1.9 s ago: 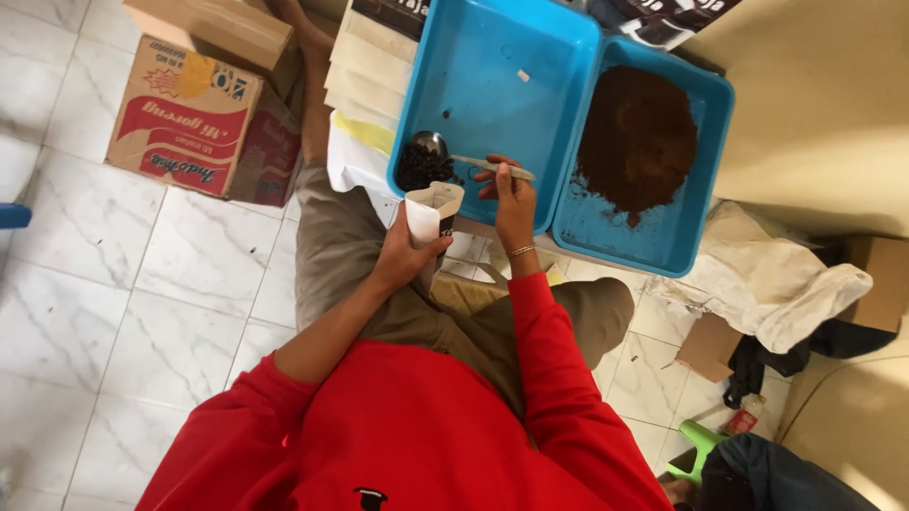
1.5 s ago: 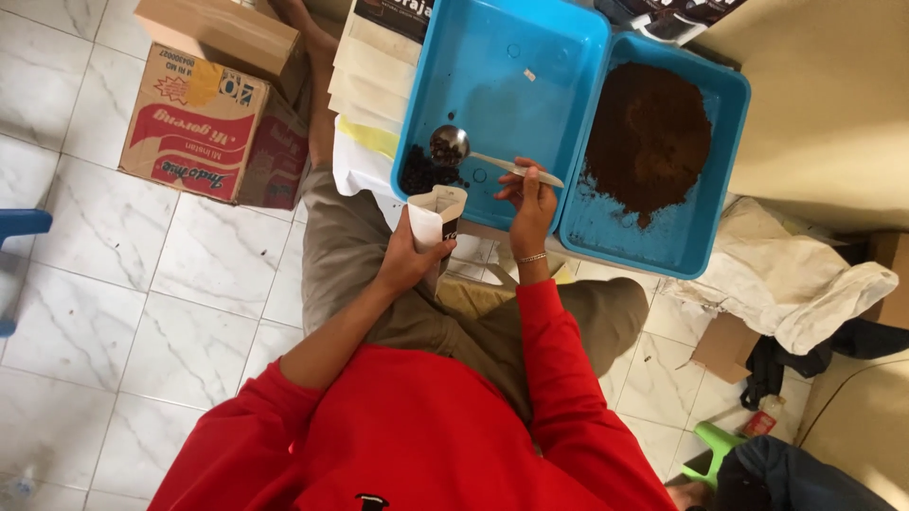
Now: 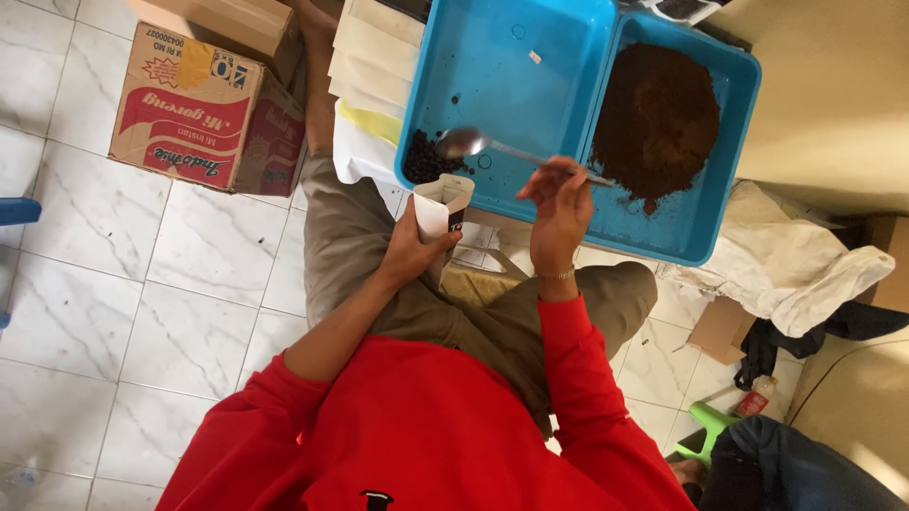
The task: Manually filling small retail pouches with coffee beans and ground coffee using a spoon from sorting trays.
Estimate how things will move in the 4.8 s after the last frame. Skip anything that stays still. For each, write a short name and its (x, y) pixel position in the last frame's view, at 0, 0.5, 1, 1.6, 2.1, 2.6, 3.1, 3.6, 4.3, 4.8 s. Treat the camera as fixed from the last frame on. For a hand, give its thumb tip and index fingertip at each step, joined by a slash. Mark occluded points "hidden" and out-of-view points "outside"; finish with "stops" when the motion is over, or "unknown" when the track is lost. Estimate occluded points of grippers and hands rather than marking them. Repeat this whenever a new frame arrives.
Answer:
white and dark brown coffee pouch: (440, 210) (439, 209) (437, 208) (437, 210) (437, 210) (436, 207) (451, 221) (457, 231) (450, 217) (447, 214)
long metal spoon: (517, 153) (507, 108) (479, 145) (506, 139) (498, 177) (531, 143) (489, 174) (472, 175) (483, 170) (512, 153)
left hand: (468, 236)/(438, 201) (465, 234)/(435, 197) (462, 233)/(432, 197) (462, 236)/(431, 200) (463, 234)/(429, 198) (464, 235)/(432, 195) (471, 251)/(444, 193) (475, 259)/(455, 195) (469, 248)/(443, 191) (477, 243)/(427, 191)
right hand: (584, 177)/(549, 163) (531, 141)/(523, 119) (528, 151)/(505, 142) (566, 146)/(540, 136) (551, 169)/(520, 169) (573, 171)/(557, 151) (532, 185)/(515, 176) (503, 184)/(493, 174) (518, 173)/(510, 169) (563, 160)/(548, 155)

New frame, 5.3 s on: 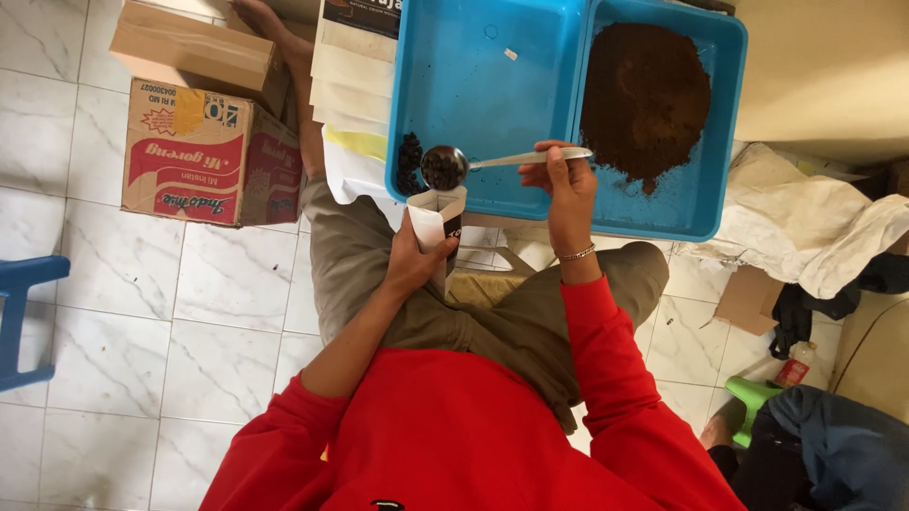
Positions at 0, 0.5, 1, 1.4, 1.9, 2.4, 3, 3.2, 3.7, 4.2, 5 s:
white and dark brown coffee pouch: (436, 221) (434, 218) (435, 219) (438, 221) (462, 250) (462, 267) (475, 279) (478, 275) (477, 280) stops
long metal spoon: (500, 160) (488, 187) (487, 206) (490, 204) (490, 267) (490, 281) (512, 309) (498, 300) stops
left hand: (460, 241)/(428, 211) (460, 242)/(426, 204) (460, 242)/(424, 194) (462, 249)/(430, 203) (478, 276)/(456, 217) (482, 287)/(467, 233) (489, 303)/(480, 240) (487, 305)/(477, 237) (488, 304)/(483, 244) (486, 306)/(480, 244) (486, 312)/(485, 248)
right hand: (558, 149)/(536, 150) (533, 172)/(509, 177) (483, 207)/(468, 206) (505, 226)/(510, 193) (504, 267)/(484, 256) (488, 279)/(477, 282) (513, 344)/(504, 327) (498, 318)/(492, 311) (498, 314)/(489, 303) (503, 315)/(495, 300) (504, 325)/(496, 312)

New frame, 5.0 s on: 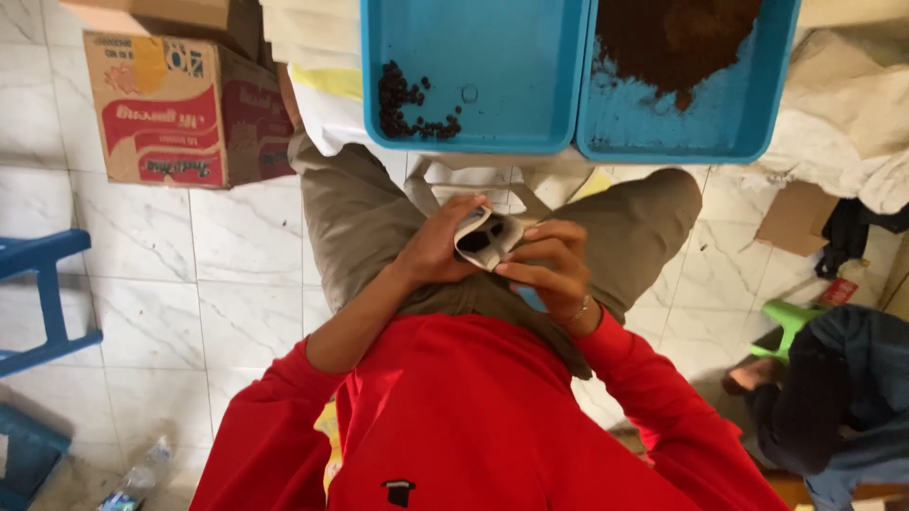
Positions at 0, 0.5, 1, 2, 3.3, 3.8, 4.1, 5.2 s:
long metal spoon: (501, 254) (501, 261) (500, 253) (504, 259) (521, 233) (506, 266) (497, 268) (498, 269)
right hand: (508, 289)/(499, 272) (511, 297)/(499, 280) (510, 280)/(495, 262) (513, 295)/(504, 277) (527, 239)/(511, 227) (511, 298)/(503, 280) (496, 303)/(491, 288) (496, 282)/(493, 273)

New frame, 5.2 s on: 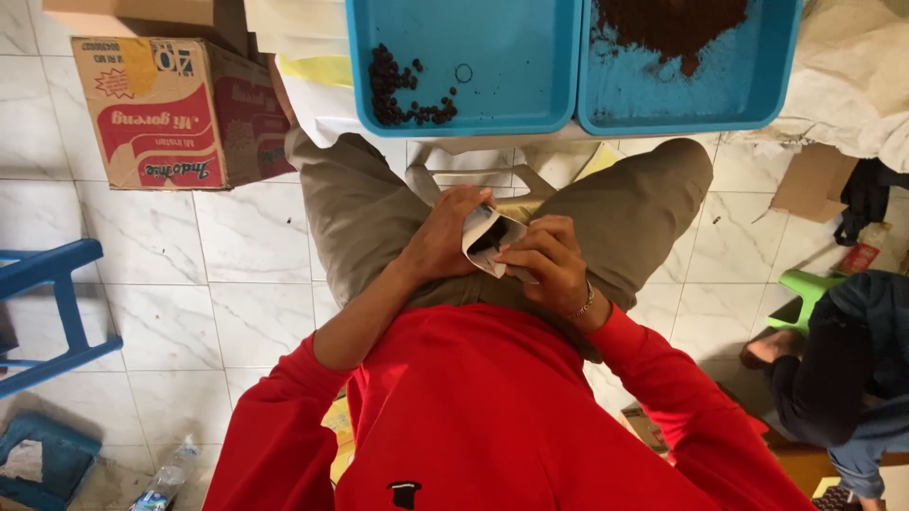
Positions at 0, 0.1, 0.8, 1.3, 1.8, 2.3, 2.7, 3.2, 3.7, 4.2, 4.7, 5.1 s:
white and dark brown coffee pouch: (490, 240) (492, 241) (490, 232) (492, 233) (485, 225) (481, 234) (475, 224) (464, 215) (448, 199) (437, 200) (400, 202) (393, 200)
long metal spoon: (503, 253) (504, 254) (526, 223) (524, 223) (521, 264) (543, 283) (537, 269) (555, 249) (589, 144) (592, 160) (546, 90) (511, 73)
left hand: (507, 260)/(488, 192) (506, 259)/(488, 191) (503, 257)/(478, 183) (506, 255)/(470, 174) (500, 244)/(461, 170) (507, 267)/(450, 180) (497, 248)/(436, 169) (492, 232)/(432, 162) (484, 218)/(409, 156) (489, 201)/(387, 174) (440, 202)/(346, 178) (428, 210)/(338, 180)
right hand: (502, 266)/(499, 257) (506, 265)/(501, 256) (531, 222)/(533, 218) (536, 219)/(534, 217) (528, 267)/(523, 260) (562, 289)/(548, 293) (556, 271)/(542, 279) (606, 281)/(583, 270) (671, 146)/(642, 141) (677, 151)/(661, 157) (595, 92)/(592, 86) (545, 67)/(539, 57)

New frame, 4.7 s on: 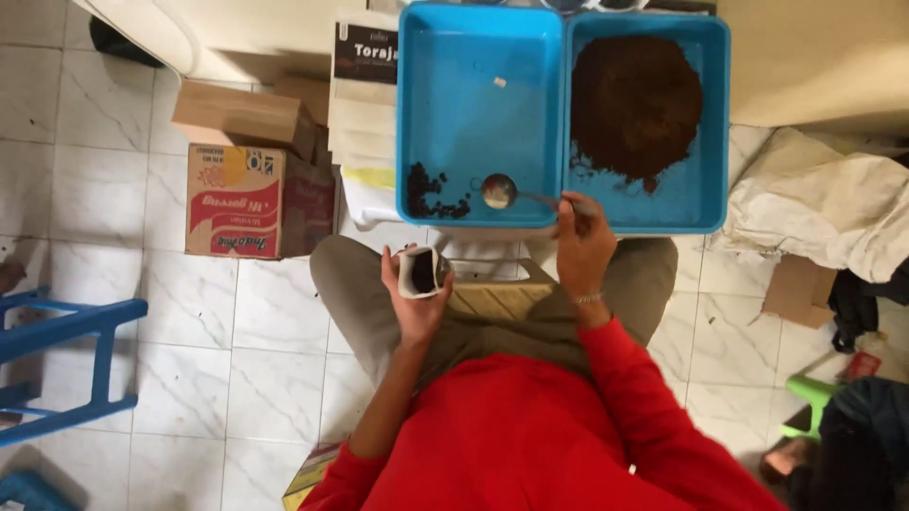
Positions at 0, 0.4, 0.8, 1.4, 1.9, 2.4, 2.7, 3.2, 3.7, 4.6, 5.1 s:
white and dark brown coffee pouch: (420, 271) (415, 270) (403, 262) (409, 253) (412, 252) (410, 253) (409, 250) (411, 251) (445, 240) (420, 252) (392, 244)
long metal spoon: (534, 197) (510, 185) (487, 199) (466, 205) (466, 200) (470, 199) (469, 200) (479, 194) (534, 159) (511, 167) (449, 173)
left hand: (452, 275)/(382, 248) (441, 281)/(375, 250) (437, 272)/(367, 243) (438, 259)/(370, 233) (445, 260)/(374, 235) (440, 258)/(380, 238) (442, 257)/(381, 234) (442, 260)/(390, 234) (471, 253)/(437, 220) (449, 261)/(398, 237) (416, 245)/(368, 233)
right hand: (567, 201)/(566, 198) (532, 183)/(529, 177) (500, 195)/(501, 189) (478, 208)/(478, 203) (500, 196)/(490, 196) (514, 186)/(494, 191) (511, 189)/(493, 193) (530, 186)/(508, 187) (618, 148)/(577, 147) (565, 168)/(542, 166) (469, 196)/(460, 183)

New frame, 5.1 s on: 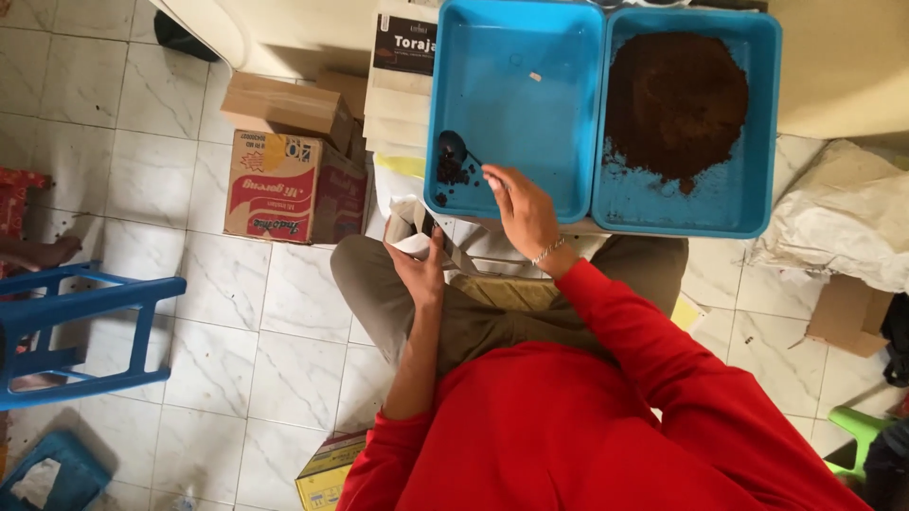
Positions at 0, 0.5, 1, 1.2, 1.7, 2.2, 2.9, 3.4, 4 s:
white and dark brown coffee pouch: (415, 230) (423, 227) (421, 228) (420, 228) (428, 228) (431, 226) (436, 234) stops
long metal spoon: (473, 158) (478, 188) (489, 188) (512, 178) (518, 190) (525, 193) (497, 202) (478, 196) (463, 194)
left hand: (438, 232)/(392, 218) (445, 231)/(399, 215) (444, 230)/(398, 213) (444, 231)/(399, 213) (456, 239)/(407, 210) (457, 237)/(416, 209) (449, 235)/(415, 213) stops
right hand: (493, 180)/(483, 168) (510, 228)/(493, 213) (525, 211)/(508, 202) (541, 205)/(523, 193) (554, 211)/(537, 202) (556, 213)/(542, 206) (501, 217)/(501, 212) (481, 207)/(483, 205) (468, 200)/(470, 200)

